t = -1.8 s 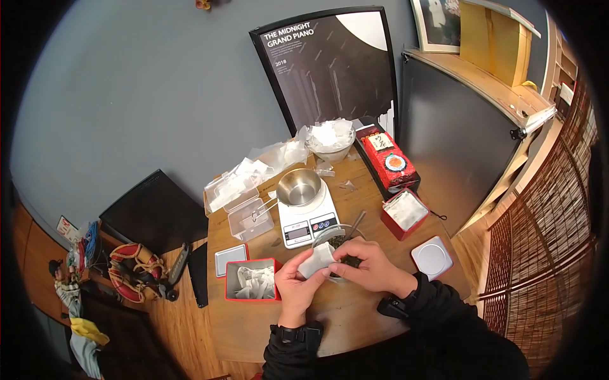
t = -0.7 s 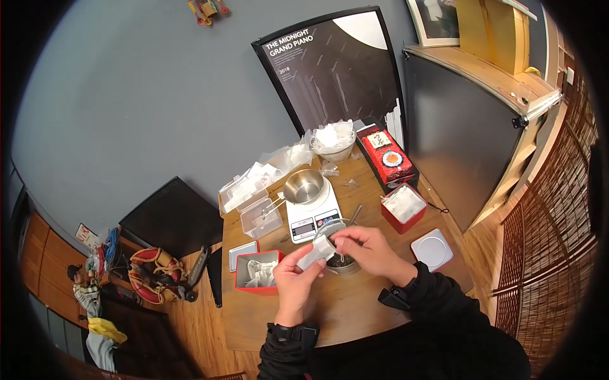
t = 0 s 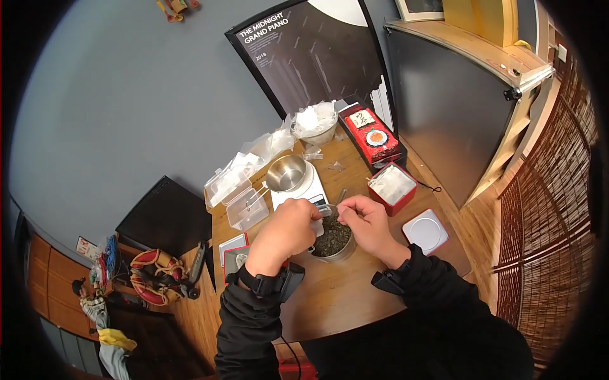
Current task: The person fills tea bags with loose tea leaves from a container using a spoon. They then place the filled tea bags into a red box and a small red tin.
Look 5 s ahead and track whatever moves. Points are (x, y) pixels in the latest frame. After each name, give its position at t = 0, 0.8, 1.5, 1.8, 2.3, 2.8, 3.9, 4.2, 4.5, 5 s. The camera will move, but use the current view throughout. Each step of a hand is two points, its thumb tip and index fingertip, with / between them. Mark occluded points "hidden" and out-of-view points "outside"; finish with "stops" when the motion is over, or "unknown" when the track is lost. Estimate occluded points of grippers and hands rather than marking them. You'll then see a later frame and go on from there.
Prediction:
white drawstring tea bag: (317, 227) (295, 225) (297, 246) (300, 246) (294, 243) (298, 245) (306, 248) (304, 244) (306, 237) (318, 229)
left hand: (306, 232)/(316, 220) (297, 240)/(293, 221) (295, 259)/(291, 234) (296, 262)/(289, 236) (292, 260)/(284, 237) (297, 258)/(291, 235) (313, 263)/(301, 238) (310, 258)/(298, 233) (306, 249)/(305, 230) (306, 234)/(316, 220)
right hand: (341, 209)/(338, 209) (333, 224)/(328, 218) (318, 256)/(303, 238) (320, 252)/(304, 235) (317, 258)/(300, 240) (325, 248)/(305, 237) (320, 251)/(321, 251) (322, 242)/(320, 240) (337, 219)/(335, 218) (340, 214)/(338, 214)

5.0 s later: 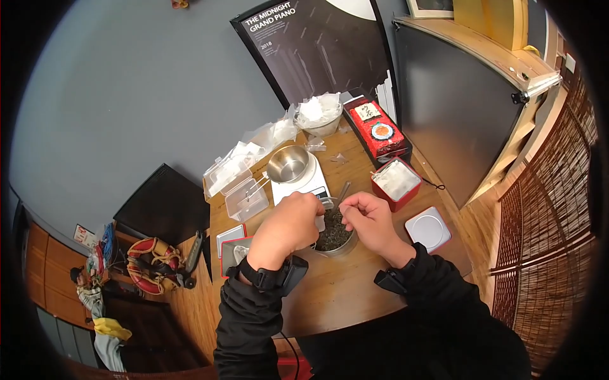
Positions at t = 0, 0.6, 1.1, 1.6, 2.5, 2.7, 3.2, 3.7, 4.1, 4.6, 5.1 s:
white drawstring tea bag: (320, 222) (298, 221) (300, 231) (343, 199) (397, 176) (395, 177) (398, 172) (393, 177) (385, 174) (386, 179) (393, 180)
left hand: (307, 228)/(318, 213) (301, 239)/(299, 211) (309, 250)/(285, 222) (322, 251)/(290, 214) (314, 253)/(283, 221) (313, 252)/(283, 221) unknown
right hand: (343, 208)/(340, 208) (343, 208)/(340, 208) (322, 227)/(319, 219) (359, 202)/(357, 203) (397, 165)/(399, 166) (398, 165)/(396, 163) (399, 164)/(395, 161) (401, 176)/(398, 160) (397, 192)/(386, 182) (398, 189)/(389, 180) (390, 214)/(382, 199)

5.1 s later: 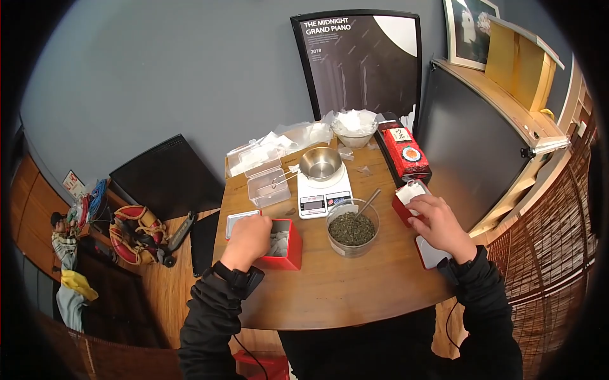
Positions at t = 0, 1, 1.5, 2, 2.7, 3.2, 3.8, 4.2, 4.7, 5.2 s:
white drawstring tea bag: hidden (256, 230) (258, 232) (288, 236) (337, 226) (349, 229) (341, 238) (339, 240) stops
left hand: (259, 237)/(262, 235) (245, 226)/(251, 217) (248, 231)/(252, 218) (273, 239)/(273, 213) (337, 241)/(328, 215) (345, 241)/(341, 226) (335, 249)/(330, 238) (335, 248)/(331, 237) (328, 248)/(320, 233) (327, 250)/(319, 233)
right hand: (414, 221)/(411, 208) (414, 239)/(412, 227) (408, 242)/(406, 229) (319, 250)/(320, 233) (347, 219)/(343, 218) (355, 221)/(353, 216) (350, 236)/(352, 225) (348, 239)/(351, 230) stops

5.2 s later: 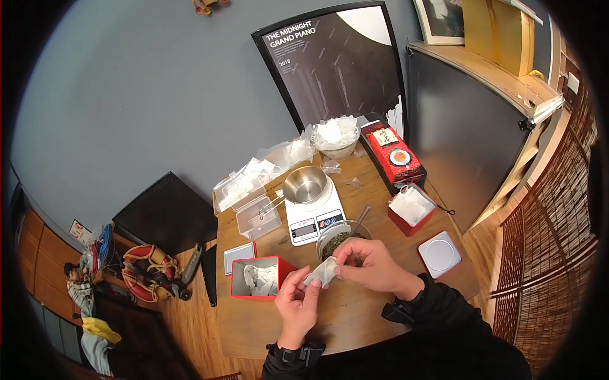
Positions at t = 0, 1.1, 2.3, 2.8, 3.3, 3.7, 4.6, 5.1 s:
white drawstring tea bag: (323, 274) (316, 285) (316, 284) (312, 288) (310, 284) (310, 284) (312, 292) (315, 286)
left hand: (318, 283)/(307, 267) (332, 283)/(306, 261) (315, 298)/(294, 278) (310, 296)/(302, 282) (303, 293)/(293, 274) (303, 291)/(295, 273) (293, 285)/(297, 276) (323, 298)/(292, 274)
right hand: (336, 271)/(337, 264) (327, 292)/(329, 284) (322, 291)/(319, 284) (321, 297)/(314, 291) (325, 291)/(326, 278) (326, 290)/(327, 278) (322, 293)/(316, 277) (328, 281)/(325, 267)

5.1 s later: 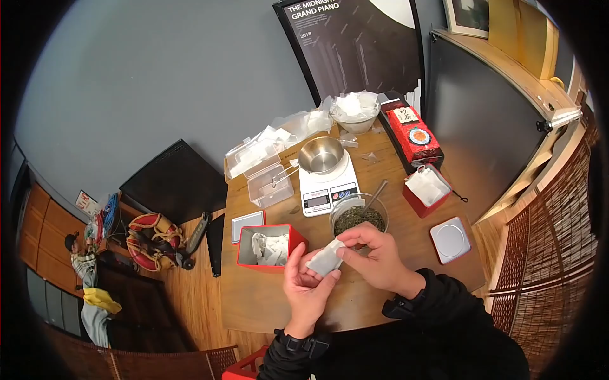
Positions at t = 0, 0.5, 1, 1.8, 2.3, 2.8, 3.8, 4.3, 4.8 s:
white drawstring tea bag: (326, 258) (328, 253) (347, 217) (350, 209) (346, 210) (335, 206) (396, 192) (430, 189) (436, 179)
left hand: (333, 271)/(304, 243) (330, 268)/(318, 248) (335, 225)/(343, 206) (337, 215)/(348, 201) (333, 221)/(346, 202) (324, 222)/(333, 195) (321, 267)/(297, 227) (309, 276)/(292, 245) (301, 285)/(284, 257)
right hand: (341, 253)/(339, 238) (346, 245)/(345, 230) (382, 207)/(382, 199) stops

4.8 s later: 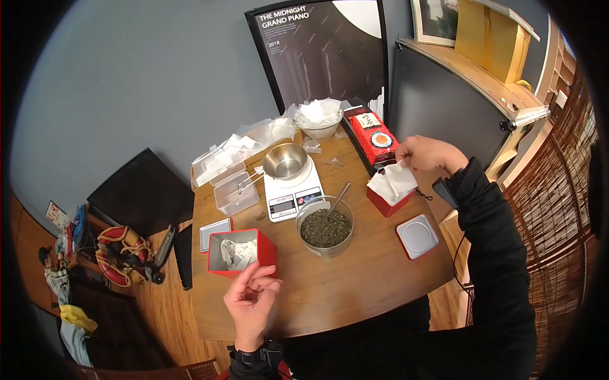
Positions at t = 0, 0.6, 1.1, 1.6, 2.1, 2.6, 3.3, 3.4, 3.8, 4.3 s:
white drawstring tea bag: (399, 179) (387, 186) (381, 183) (386, 184) (389, 186) (383, 186) (385, 187) (387, 187) stops
left hand: (274, 287)/(255, 260) (260, 295)/(240, 272) (241, 295)/(224, 276) (238, 296)/(222, 280) (240, 296)/(228, 283) (229, 295)/(219, 283) (222, 254)/(218, 241) (225, 254)/(223, 244) (221, 253)/(222, 246) (215, 250)/(222, 246)
right hand: (405, 167)/(404, 168) (397, 180)/(393, 172) (388, 187)/(386, 185) (395, 175)/(395, 170) (393, 180)/(392, 175) (390, 184)/(389, 181) (399, 180)/(390, 178) (399, 178)/(390, 176) (405, 162)/(402, 158) (397, 176)/(397, 173)

